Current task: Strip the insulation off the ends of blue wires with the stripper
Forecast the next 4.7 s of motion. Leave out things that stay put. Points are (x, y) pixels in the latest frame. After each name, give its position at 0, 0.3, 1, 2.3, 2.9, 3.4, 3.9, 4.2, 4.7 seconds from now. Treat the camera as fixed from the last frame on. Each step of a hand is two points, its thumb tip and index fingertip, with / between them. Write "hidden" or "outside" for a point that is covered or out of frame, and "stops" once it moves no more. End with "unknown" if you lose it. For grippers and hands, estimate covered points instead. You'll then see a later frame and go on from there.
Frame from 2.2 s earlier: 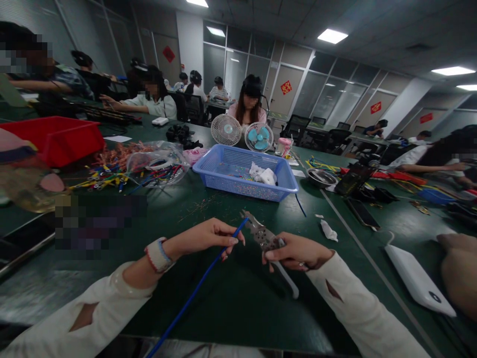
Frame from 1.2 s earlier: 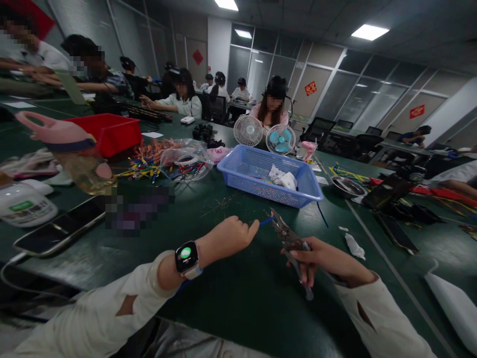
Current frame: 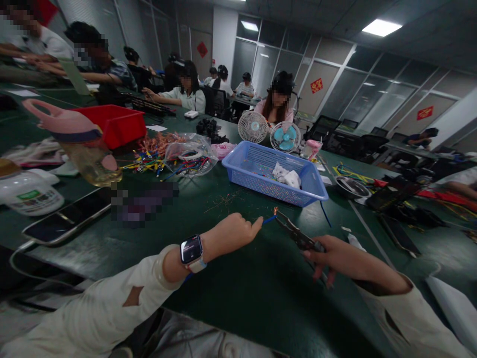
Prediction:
blue wire: (220, 251) (220, 250) (220, 250) (222, 254) (222, 252) (222, 249) (228, 234) (230, 220) (222, 219)
grey-handled wire stripper: (308, 244) (308, 243) (308, 243) (315, 245) (317, 243) (314, 244) (304, 250) (303, 241) (296, 246)
left hand: (248, 228)/(261, 221) (248, 229)/(261, 221) (256, 233)/(262, 221) (266, 234)/(270, 233) (265, 237)/(274, 232) (263, 235)/(273, 228) (260, 223)/(266, 215) (255, 219)/(260, 203) (252, 215)/(256, 211)
right hand: (300, 256)/(308, 259) (299, 255)/(309, 259) (299, 255)/(308, 258) (308, 258)/(314, 260) (315, 250)/(318, 254) (310, 256)/(314, 260) (296, 252)/(292, 265) (294, 241)/(290, 250) (288, 252)/(280, 255)

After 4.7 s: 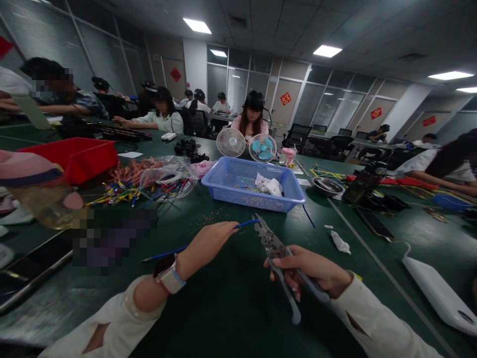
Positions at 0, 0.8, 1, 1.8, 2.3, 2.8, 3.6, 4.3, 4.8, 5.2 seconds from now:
blue wire: (205, 241) (210, 240) (209, 240) (211, 241) (211, 243) (209, 243) (209, 244) (207, 250) (207, 252) (205, 254)
grey-handled wire stripper: (280, 255) (282, 226) (277, 231) (276, 234) (276, 237) (278, 239) (279, 240) (281, 233) (280, 235) (278, 235)
left hand: (235, 231)/(240, 226) (240, 235)/(242, 235) (238, 237)/(240, 236) (236, 240)/(238, 238) (238, 242)/(240, 239) (238, 242)/(241, 241) (238, 244)/(240, 244) (239, 241)/(244, 250) (241, 244)/(243, 252) (242, 244)/(244, 250)
right hand: (272, 262)/(267, 267) (283, 232)/(277, 210) (285, 238)/(275, 212) (287, 246)/(275, 215) (287, 243)/(276, 223) (286, 246)/(275, 229) (286, 243)/(279, 238) (293, 236)/(279, 223) (292, 235)/(280, 223) (288, 241)/(278, 219)

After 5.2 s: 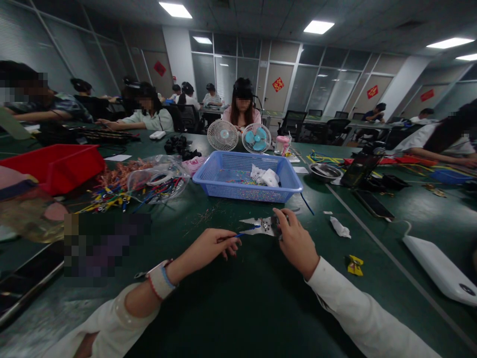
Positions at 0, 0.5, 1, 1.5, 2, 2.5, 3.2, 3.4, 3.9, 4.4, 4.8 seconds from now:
blue wire: (201, 254) (207, 256) (207, 258) (203, 254) (203, 246) (205, 244) (207, 242) (207, 241) (201, 251) stops
right hand: (286, 232)/(275, 211) (280, 228)/(278, 213) (284, 223)/(282, 223) (287, 226)/(278, 215) (291, 229)/(275, 212) (293, 228)/(276, 212) (291, 227)/(283, 223) (292, 230)/(279, 219) (287, 229)/(278, 215) (287, 231)/(277, 223) (284, 230)/(275, 225)

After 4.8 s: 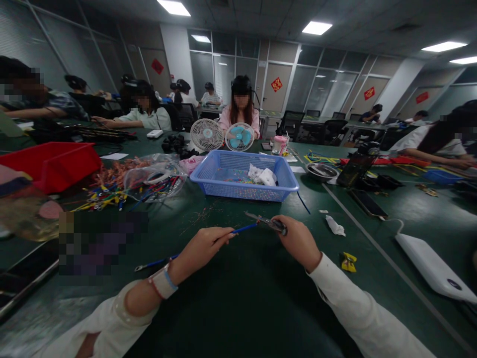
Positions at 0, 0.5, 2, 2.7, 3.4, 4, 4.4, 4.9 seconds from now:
grey-handled wire stripper: (277, 227) (280, 224) (272, 211) (289, 206) (297, 208) (299, 208) (299, 209) (310, 196)
left hand: (232, 236)/(237, 236) (231, 235)/(235, 230) (228, 231)/(233, 227) stops
right hand: (280, 228)/(271, 223) (276, 234)/(273, 232) (283, 214)/(270, 197) (294, 208)/(284, 194) (306, 206)/(297, 197) (308, 207)/(299, 198) (307, 207)/(298, 198) (315, 195)/(311, 188)

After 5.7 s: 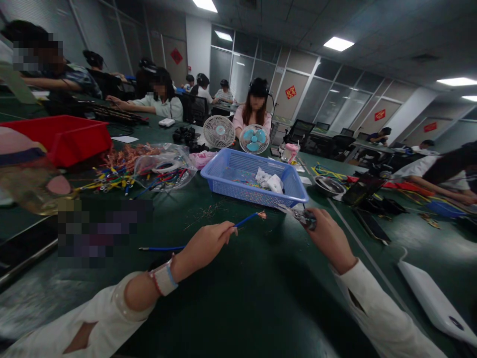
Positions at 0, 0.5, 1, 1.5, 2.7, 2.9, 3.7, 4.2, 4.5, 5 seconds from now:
blue wire: (205, 240) (209, 245) (214, 253) (216, 253) (214, 251) stops
grey-handled wire stripper: (306, 218) (285, 226) (284, 229) (285, 232) (282, 235) (282, 234) (282, 235) (281, 236) (279, 242) (279, 251)
left hand: (233, 231)/(234, 238) (237, 229)/(235, 244) (242, 233)/(234, 250) (242, 233)/(240, 250) (242, 234)/(242, 249) (242, 233)/(240, 248) (242, 233)/(240, 248) (243, 236)/(242, 248) (242, 236)/(242, 248) (239, 235)/(238, 246)
right hand: (305, 222)/(305, 212) (281, 230)/(280, 219) (275, 231)/(276, 222) (276, 231)/(275, 229) (274, 237)/(278, 248) (275, 234)/(276, 238) (274, 235)/(273, 239) (272, 243)/(277, 257) (273, 248)/(271, 260) (273, 254)/(271, 273)

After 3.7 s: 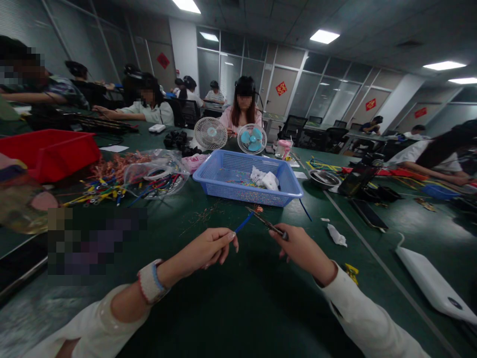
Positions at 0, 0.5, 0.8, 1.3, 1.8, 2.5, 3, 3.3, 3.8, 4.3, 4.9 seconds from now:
blue wire: (209, 255) (209, 255) (209, 255) (208, 252) (205, 249) (194, 238) (202, 233) (206, 237) stops
grey-handled wire stripper: (279, 232) (277, 234) (275, 240) (275, 248) (274, 252) (273, 251) (287, 220) (281, 224) (277, 228) stops
left hand: (237, 234)/(237, 249) (238, 237)/(239, 249) (236, 237)/(238, 249) (233, 236)/(235, 248) (233, 234)/(235, 245) (222, 222)/(226, 218) (226, 229)/(232, 224) (230, 235)/(235, 229) (230, 237)/(236, 232) stops
right hand: (270, 233)/(271, 237) (268, 241)/(275, 255) (269, 247)/(268, 259) (269, 253)/(268, 272) (268, 250)/(266, 273) (268, 255)/(260, 268) (283, 223)/(279, 208) (282, 226)/(277, 208) (282, 231)/(274, 208) (283, 234)/(274, 211) (282, 230)/(276, 218)

